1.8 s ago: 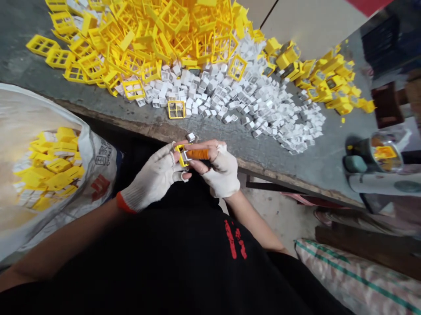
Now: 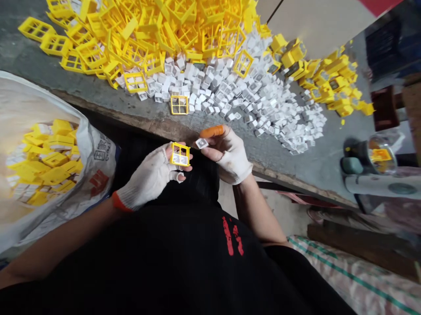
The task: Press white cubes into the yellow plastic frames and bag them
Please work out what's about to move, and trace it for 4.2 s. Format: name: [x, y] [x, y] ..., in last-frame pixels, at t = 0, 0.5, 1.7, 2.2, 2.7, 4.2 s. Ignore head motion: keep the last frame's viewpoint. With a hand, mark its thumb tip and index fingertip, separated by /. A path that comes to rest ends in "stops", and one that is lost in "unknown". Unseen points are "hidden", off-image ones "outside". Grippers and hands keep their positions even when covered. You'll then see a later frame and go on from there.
yellow four-slot frame: [180, 155] [190, 168] [190, 159] [183, 169] [189, 144] [179, 148]
white cube: [201, 144] [192, 159] hidden hidden hidden hidden
left hand: [177, 145]/[183, 147] [190, 155]/[195, 158] [184, 147]/[194, 154] [184, 158]/[188, 163] [192, 134]/[188, 143] [179, 139]/[182, 144]
right hand: [201, 152]/[202, 136] [193, 166]/[190, 158] [209, 161]/[203, 156] [193, 173]/[186, 171] [224, 85]/[210, 78] [226, 89]/[221, 76]

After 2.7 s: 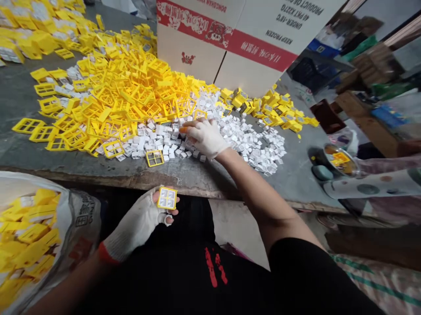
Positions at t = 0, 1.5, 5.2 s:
yellow four-slot frame: [167, 199] [158, 206] hidden
yellow four-slot frame: [155, 157] [155, 157] [161, 206]
left hand: [166, 193]/[168, 194] [154, 201]/[162, 197] [160, 209]/[166, 197]
right hand: [191, 136]/[179, 131] [192, 142]/[186, 132] [168, 216]/[167, 189]

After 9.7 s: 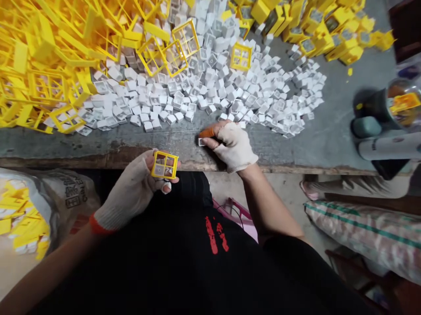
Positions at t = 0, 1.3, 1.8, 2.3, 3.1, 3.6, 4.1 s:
yellow four-slot frame: [164, 165] [147, 176] [155, 196] [144, 177] [130, 178] [130, 171] [131, 163]
left hand: [159, 154]/[167, 159] [137, 169]/[140, 164] [150, 182]/[159, 186] [135, 171]/[140, 167] [124, 175]/[127, 167] unknown
right hand: [199, 140]/[197, 140] [192, 124]/[191, 117] [156, 194]/[151, 191] [186, 143]/[180, 132] [148, 195]/[143, 180] [240, 22]/[233, 23] [229, 71]/[229, 55]

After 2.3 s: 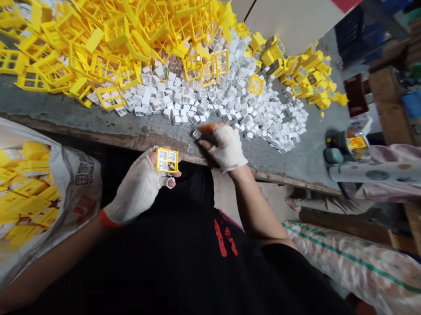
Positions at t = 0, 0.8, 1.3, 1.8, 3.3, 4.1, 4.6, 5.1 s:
yellow four-slot frame: [167, 160] [161, 155] [163, 149] [165, 143] [173, 173] hidden hidden hidden
yellow box-shaped housing: hidden hidden hidden [256, 80] [179, 169] hidden hidden hidden
right hand: [203, 141]/[198, 130] [171, 176]/[166, 163] [256, 59]/[250, 59] [248, 90]/[250, 79] [176, 188]/[175, 161] unknown

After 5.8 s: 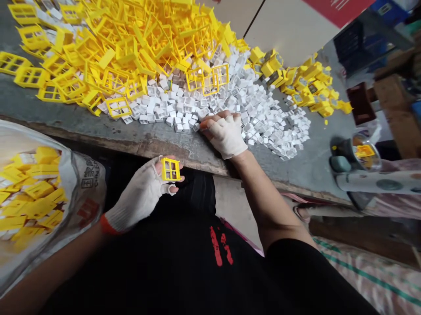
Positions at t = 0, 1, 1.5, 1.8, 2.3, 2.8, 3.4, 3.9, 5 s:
white cube: hidden hidden hidden hidden hidden [207, 133] [174, 180] hidden hidden
left hand: [167, 159]/[170, 161] [166, 160]/[171, 161] [161, 157]/[170, 161] [163, 160]/[171, 163] [177, 167]/[178, 165] [164, 159]/[169, 161] [171, 171]/[171, 165] [157, 159]/[162, 161] [163, 159]/[163, 160]
right hand: [203, 128]/[197, 128] [207, 139]/[200, 134] [201, 132]/[198, 129] [190, 147]/[191, 143] [178, 175]/[176, 171] [199, 132]/[200, 127] [178, 192]/[173, 184] [194, 133]/[194, 126] [199, 152]/[197, 150]

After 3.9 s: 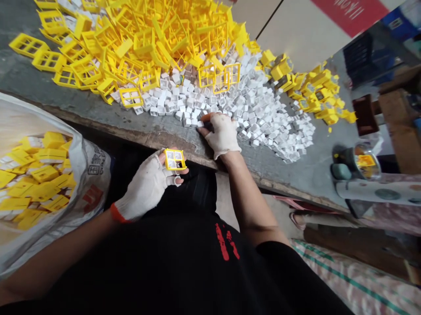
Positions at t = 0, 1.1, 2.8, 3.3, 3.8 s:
yellow four-slot frame: [175, 159] [177, 159] hidden hidden [183, 146]
right hand: [201, 129]/[202, 122] [206, 147]/[204, 145] [297, 100]/[290, 96] [285, 80]/[290, 74] [280, 98]/[285, 93]

